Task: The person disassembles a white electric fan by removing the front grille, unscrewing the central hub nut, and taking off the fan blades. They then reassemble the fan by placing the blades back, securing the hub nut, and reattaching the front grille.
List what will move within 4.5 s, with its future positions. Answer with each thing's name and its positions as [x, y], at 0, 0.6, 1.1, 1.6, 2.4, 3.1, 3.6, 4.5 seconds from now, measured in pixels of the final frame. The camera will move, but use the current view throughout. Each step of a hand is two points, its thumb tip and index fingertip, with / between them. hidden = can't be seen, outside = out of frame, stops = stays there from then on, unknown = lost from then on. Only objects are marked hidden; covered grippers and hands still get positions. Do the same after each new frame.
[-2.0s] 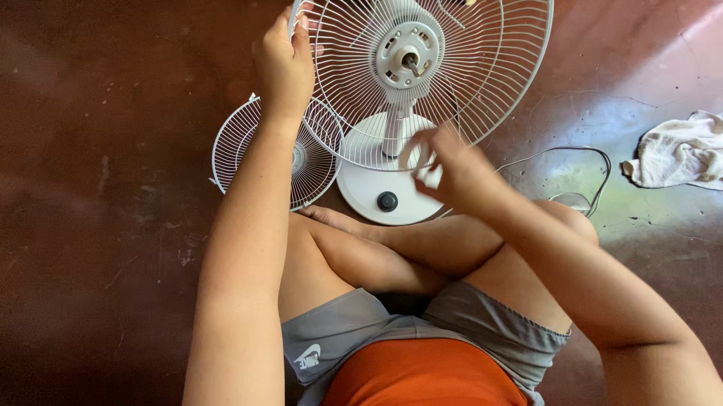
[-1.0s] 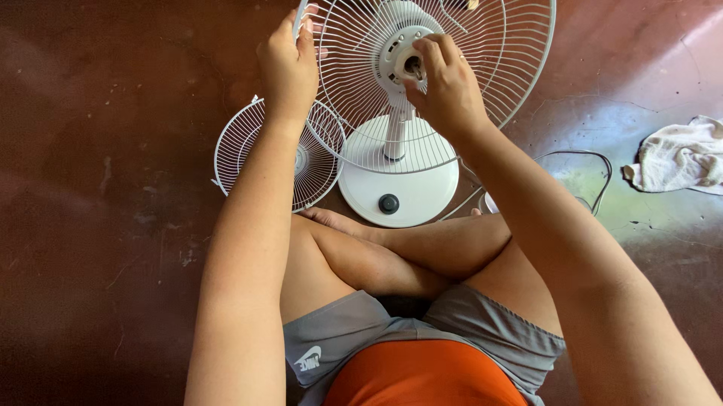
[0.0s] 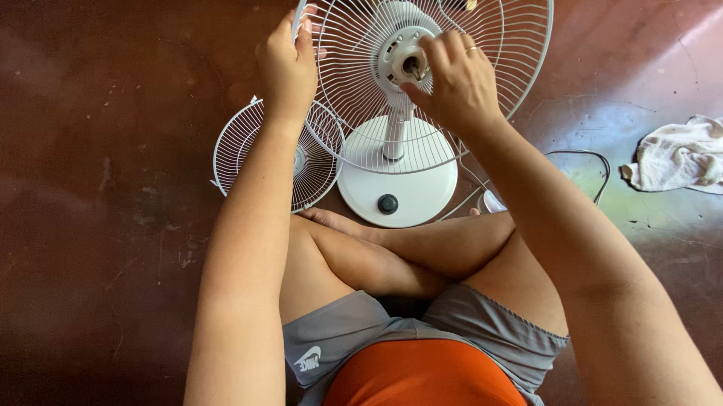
right hand: [402, 86]/[424, 48] [396, 89]/[429, 63] [405, 83]/[413, 47] [398, 85]/[431, 55] [403, 86]/[436, 52] [403, 91]/[436, 72] [403, 88]/[425, 54] [394, 84]/[428, 65]

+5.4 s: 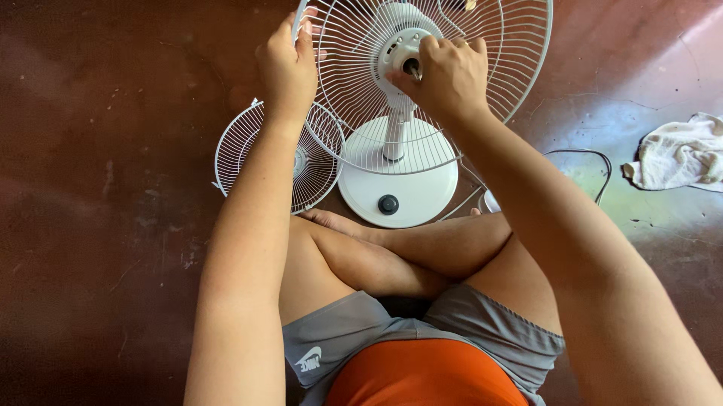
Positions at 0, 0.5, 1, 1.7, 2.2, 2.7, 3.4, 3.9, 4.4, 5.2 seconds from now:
right hand: [389, 80]/[428, 64] [412, 89]/[405, 48] [390, 82]/[432, 57] [394, 81]/[427, 57] [416, 84]/[399, 50] [387, 80]/[427, 66] [392, 84]/[428, 62] [421, 85]/[405, 52] [394, 67]/[425, 64] [390, 72]/[424, 59]

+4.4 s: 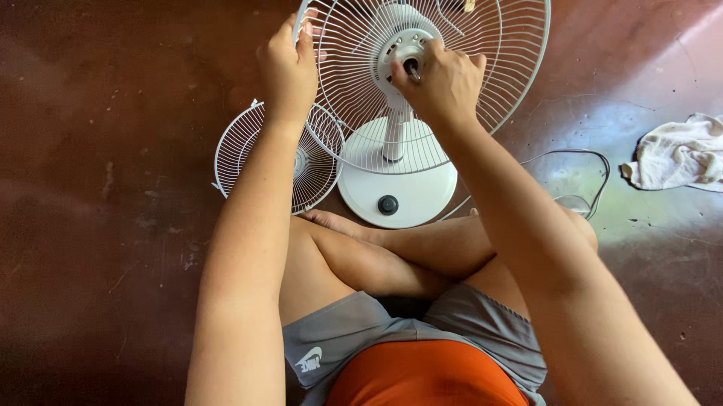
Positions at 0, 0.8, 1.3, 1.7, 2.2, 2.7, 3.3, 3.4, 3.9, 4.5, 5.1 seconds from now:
right hand: [394, 69]/[425, 66] [390, 74]/[424, 62] [412, 91]/[405, 50] [389, 75]/[427, 62] [410, 84]/[399, 53] [408, 85]/[404, 54] [402, 87]/[410, 46] [414, 92]/[422, 47] [616, 175]/[619, 176] [568, 238]/[575, 242] [583, 223]/[578, 226]

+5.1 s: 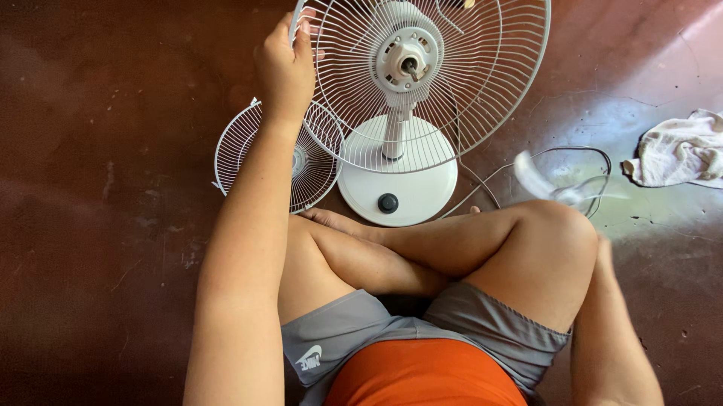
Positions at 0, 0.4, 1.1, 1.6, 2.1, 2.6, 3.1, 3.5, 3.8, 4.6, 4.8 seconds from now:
clear plastic fan blade: [568, 196] [692, 123] [555, 72] [449, 140] [420, 167] [427, 179] [432, 187] [425, 160] [423, 110] [411, 86] [412, 83]
left hand: [306, 22]/[314, 9] [306, 24]/[314, 10] [301, 29]/[274, 2] [355, 159]/[361, 133] [391, 179]/[402, 159] [403, 190]/[409, 170] [408, 197]/[413, 179] [402, 176]/[405, 157] [383, 136]/[384, 116] [378, 106]/[386, 95] [374, 107]/[383, 101]
right hand: [582, 221]/[577, 224] [676, 162]/[668, 166] [562, 117]/[557, 122] [471, 175]/[467, 173] [440, 199]/[437, 190] [445, 187]/[441, 169] [444, 193]/[439, 178] [440, 165]/[440, 147] [436, 116]/[439, 97] [423, 91]/[425, 74] [424, 88]/[427, 71]

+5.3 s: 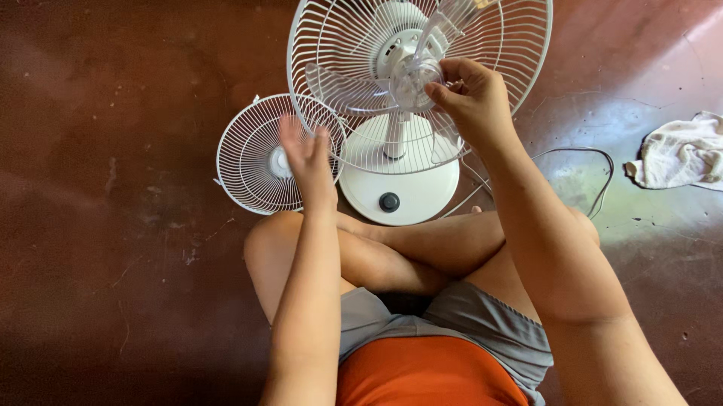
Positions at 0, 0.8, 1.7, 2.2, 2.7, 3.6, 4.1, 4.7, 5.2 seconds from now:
black hub nut: [389, 202] [389, 202] [389, 202] [386, 201] [385, 201] [427, 125] [418, 90] [413, 87] [413, 86]
left hand: [320, 131]/[288, 115] [329, 135]/[328, 106] [331, 136]/[328, 108] [330, 135]/[328, 109] [331, 135]/[329, 110] [329, 106]/[320, 105] [336, 97]/[330, 101] stops
right hand: [427, 87]/[429, 71] [424, 86]/[427, 68] [444, 99]/[455, 78] [378, 209]/[384, 200] [391, 202]/[392, 199] [421, 143]/[439, 124] [414, 107]/[434, 91] [419, 106]/[418, 82] [405, 95]/[433, 90]

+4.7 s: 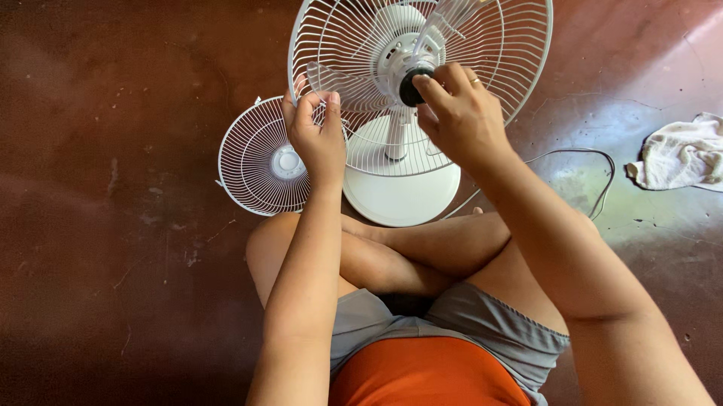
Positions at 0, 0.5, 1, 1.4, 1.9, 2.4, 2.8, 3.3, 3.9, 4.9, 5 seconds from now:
right hand: [421, 106]/[421, 82] [408, 95]/[436, 91] [404, 88]/[436, 97] [423, 103]/[421, 83] [406, 108]/[436, 78] [425, 109]/[408, 97] [415, 107]/[433, 81] [420, 104]/[411, 93] [425, 103]/[415, 88] [425, 113]/[413, 98] [422, 111]/[427, 88]

